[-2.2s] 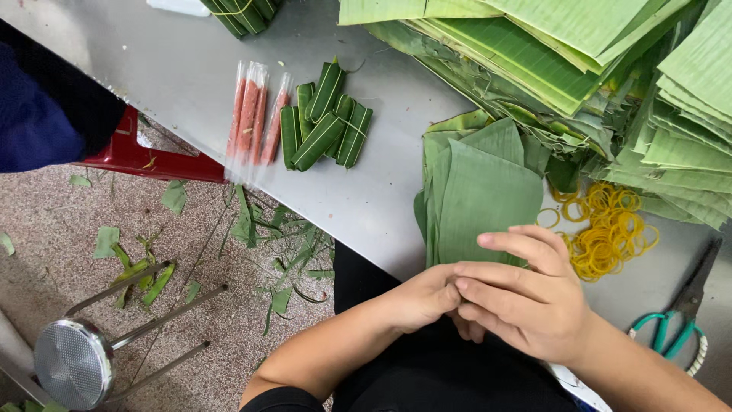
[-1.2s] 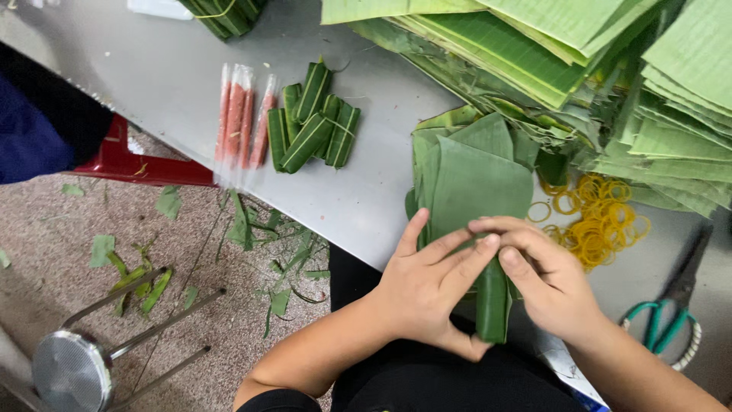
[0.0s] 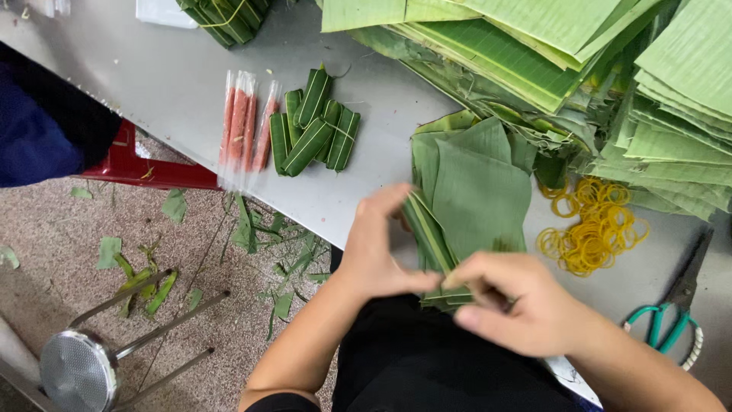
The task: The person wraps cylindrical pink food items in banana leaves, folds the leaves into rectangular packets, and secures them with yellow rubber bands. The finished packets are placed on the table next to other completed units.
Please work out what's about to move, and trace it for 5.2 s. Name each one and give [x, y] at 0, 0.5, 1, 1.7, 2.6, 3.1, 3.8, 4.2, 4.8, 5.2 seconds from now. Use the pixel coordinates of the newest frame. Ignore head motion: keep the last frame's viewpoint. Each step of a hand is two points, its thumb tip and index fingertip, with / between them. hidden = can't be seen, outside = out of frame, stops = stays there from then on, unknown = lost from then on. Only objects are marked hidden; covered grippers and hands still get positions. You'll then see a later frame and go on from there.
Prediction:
folded banana leaf packet: [428, 235] [358, 201] [446, 259] [440, 307] [397, 201] [375, 147] stops
yellow rubber band: [444, 278] [404, 261] [480, 269] [445, 305] hidden hidden hidden hidden hidden hidden
banana leaf wrapper: [483, 200] [483, 200] [483, 200] [483, 200] [428, 207] [403, 186] [391, 187] hidden hidden hidden
pale green banana leaf piece: hidden hidden hidden hidden hidden [555, 12] [547, 12] [362, 130] [333, 145] [367, 133]
torn banana leaf strip: hidden hidden hidden hidden hidden hidden hidden [567, 74] [532, 94] [547, 88]
left hand: [445, 283]/[414, 190] [394, 243]/[381, 174] [465, 298]/[427, 215] [420, 349]/[451, 244] [428, 235]/[436, 221] [405, 212]/[423, 199] [374, 187]/[407, 178] [382, 193]/[387, 176] [363, 181]/[393, 167] [356, 207]/[429, 176]
right hand: [467, 299]/[460, 284] [460, 325]/[449, 309] [467, 283]/[441, 244] [479, 273]/[467, 276] [460, 243]/[469, 213] [423, 199]/[425, 161] [507, 41]/[514, 38] [437, 214]/[443, 183] [442, 201]/[455, 209] [433, 239]/[445, 224]

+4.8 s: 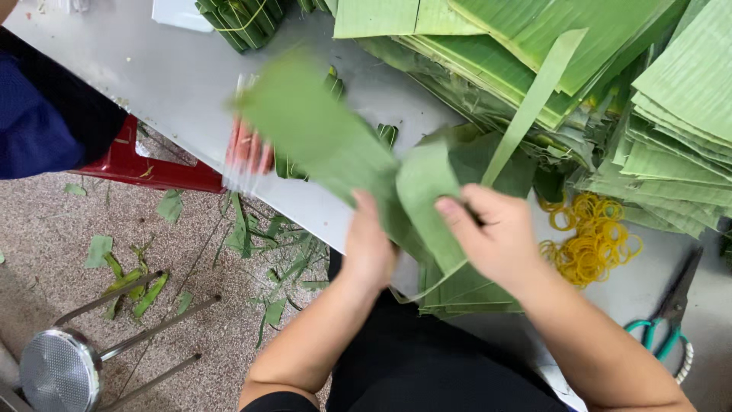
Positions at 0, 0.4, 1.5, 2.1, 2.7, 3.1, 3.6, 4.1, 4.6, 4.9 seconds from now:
banana leaf wrapper: hidden hidden hidden [409, 270] [496, 258] [473, 176] [474, 186] stops
pale green banana leaf piece: [337, 149] [372, 138] [68, 256] [412, 247] [501, 251] [469, 218] [467, 211] [469, 216] stops
torn banana leaf strip: [533, 105] [548, 100] [343, 304] hidden hidden hidden hidden hidden hidden hidden
pink food stick in plastic: [242, 140] [242, 140] [242, 140] [242, 140] [242, 140] [242, 140] [242, 140] [245, 112] [446, 246] [464, 249]
left hand: [364, 185]/[394, 172] [358, 210]/[430, 182] [111, 247]/[93, 226] [399, 232]/[416, 228] [485, 287]/[481, 255] [445, 304]/[458, 279] [286, 156]/[282, 144] [261, 135]/[238, 118] [423, 246]/[429, 233] [432, 246]/[427, 252]
right hand: [442, 207]/[455, 216] [433, 244]/[445, 230] [352, 308]/[346, 254] [428, 314]/[397, 284] [514, 241]/[506, 228] [473, 259]/[456, 237] [459, 267]/[444, 236] [446, 273]/[444, 239] [483, 265]/[473, 250] [497, 260]/[501, 267]

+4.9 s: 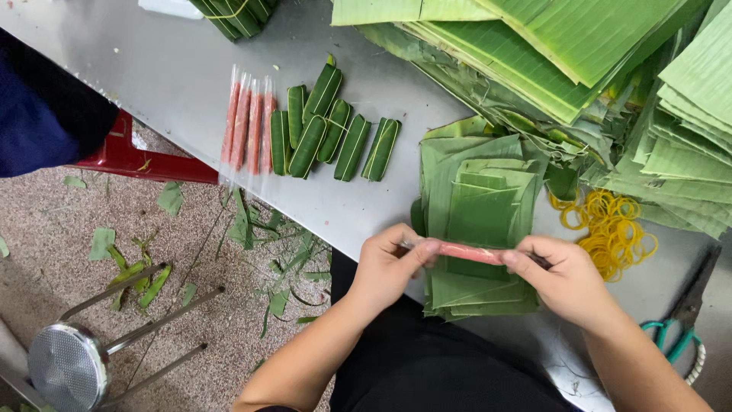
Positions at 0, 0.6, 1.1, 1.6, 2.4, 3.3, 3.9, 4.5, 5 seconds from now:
banana leaf wrapper: [486, 183] [483, 185] [478, 186] [484, 188] [481, 197] [472, 195] [459, 212] [467, 262] [468, 271]
pale green banana leaf piece: [480, 217] [478, 217] [476, 226] [471, 231] [474, 237] hidden hidden hidden hidden
pink food stick in plastic: [469, 253] [478, 237] hidden hidden hidden hidden hidden hidden hidden
left hand: [435, 248]/[430, 253] [460, 269]/[461, 245] [464, 245]/[461, 228] [463, 305]/[473, 284] [465, 238]/[463, 225] [464, 213]/[462, 192] [465, 228]/[463, 186] [463, 278]/[473, 244] [470, 317]/[466, 234]
right hand: [502, 261]/[506, 268] [484, 271]/[481, 242] [486, 248]/[487, 225] [489, 252]/[483, 227] [485, 264]/[483, 236] [483, 213]/[480, 191] [488, 229]/[487, 181] [475, 308]/[470, 257] [470, 324]/[470, 258]

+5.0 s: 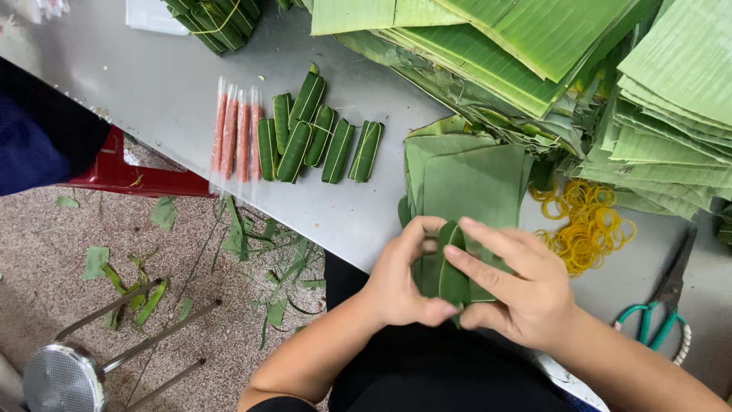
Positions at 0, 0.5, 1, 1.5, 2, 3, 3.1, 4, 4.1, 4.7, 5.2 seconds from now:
banana leaf wrapper: [453, 265] [445, 303] [465, 275] [483, 280] [482, 275] [435, 246] [363, 197] [446, 262] [439, 272] [331, 171] [315, 157]
yellow rubber band: hidden hidden hidden hidden [589, 210] [427, 243] [408, 255] [473, 260] [470, 268] hidden hidden
glossy green banana leaf piece: [543, 29] [543, 29] [543, 29] [543, 29] [543, 29] [543, 29] [543, 29] [543, 29] [543, 29] [508, 15] [521, 23]
left hand: [457, 311]/[452, 230] [450, 288]/[484, 275] [444, 307]/[470, 238] [465, 311]/[483, 241] [469, 316]/[471, 226] [434, 271]/[444, 204] [391, 230]/[392, 174] [447, 310]/[448, 219] [439, 320]/[450, 227] [343, 196]/[327, 143] [365, 193]/[351, 142]
right hand: [458, 319]/[455, 253] [449, 301]/[447, 275] [477, 254]/[465, 239] [504, 246]/[487, 236] [583, 210]/[588, 210] [445, 298]/[446, 278] [457, 314]/[453, 305] [471, 251]/[447, 237] [470, 244]/[448, 245] [503, 37]/outside [531, 81]/[517, 70]

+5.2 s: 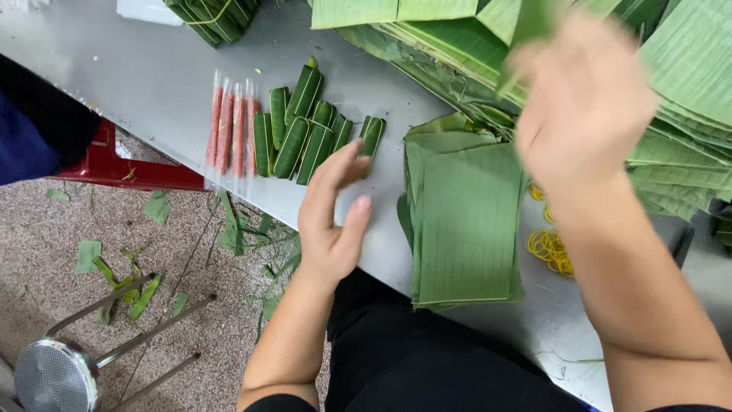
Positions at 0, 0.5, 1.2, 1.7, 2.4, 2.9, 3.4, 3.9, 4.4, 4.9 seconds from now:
glossy green banana leaf piece: [532, 29] [411, 159] [431, 218] [399, 219] [430, 271] [445, 328] [457, 239] [351, 214] [229, 298] [213, 322]
teal-handled scissors: [684, 246] [684, 246] [684, 246] [684, 246] [684, 246] [684, 246] [656, 303] [604, 351] [316, 304] [273, 306]
left hand: [367, 196]/[354, 144] [397, 192]/[404, 173] [335, 186]/[350, 182] [391, 226]/[412, 206] [388, 210]/[431, 213] [467, 295]/[470, 280] [450, 233]/[458, 216] [364, 229]/[366, 203] [261, 298]/[199, 272] [242, 319]/[245, 306]
right hand: [536, 86]/[523, 75] [468, 206]/[468, 164] [556, 205]/[552, 237] [406, 262]/[410, 214] [454, 311]/[427, 284] [459, 276]/[478, 263] [633, 322]/[679, 294] [586, 378]/[612, 330] [339, 328]/[350, 325] [279, 307]/[310, 325]

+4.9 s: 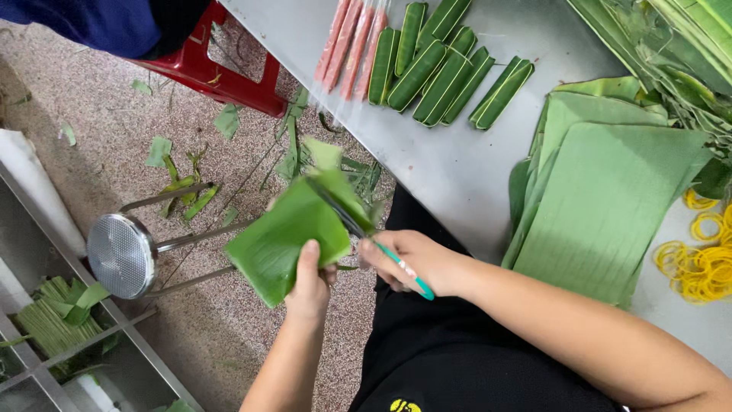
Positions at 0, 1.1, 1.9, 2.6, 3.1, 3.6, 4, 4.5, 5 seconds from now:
glossy green banana leaf piece: [288, 240] [573, 304] [581, 209] [586, 220] [586, 220] [594, 219] [584, 216] [573, 204] [572, 242]
teal-handled scissors: [368, 238] hidden outside stops
pink food stick in plastic: [333, 38] [333, 38] [339, 32] [554, 237] [562, 243] [585, 248] hidden hidden hidden
left hand: [313, 246]/[315, 235] [552, 291]/[568, 270] [345, 50]/[326, 40] [530, 221]/[547, 223] [526, 232]/[506, 236] [554, 275]/[568, 242] [555, 252]/[565, 226] [541, 292]/[542, 280] [549, 253]/[554, 240]

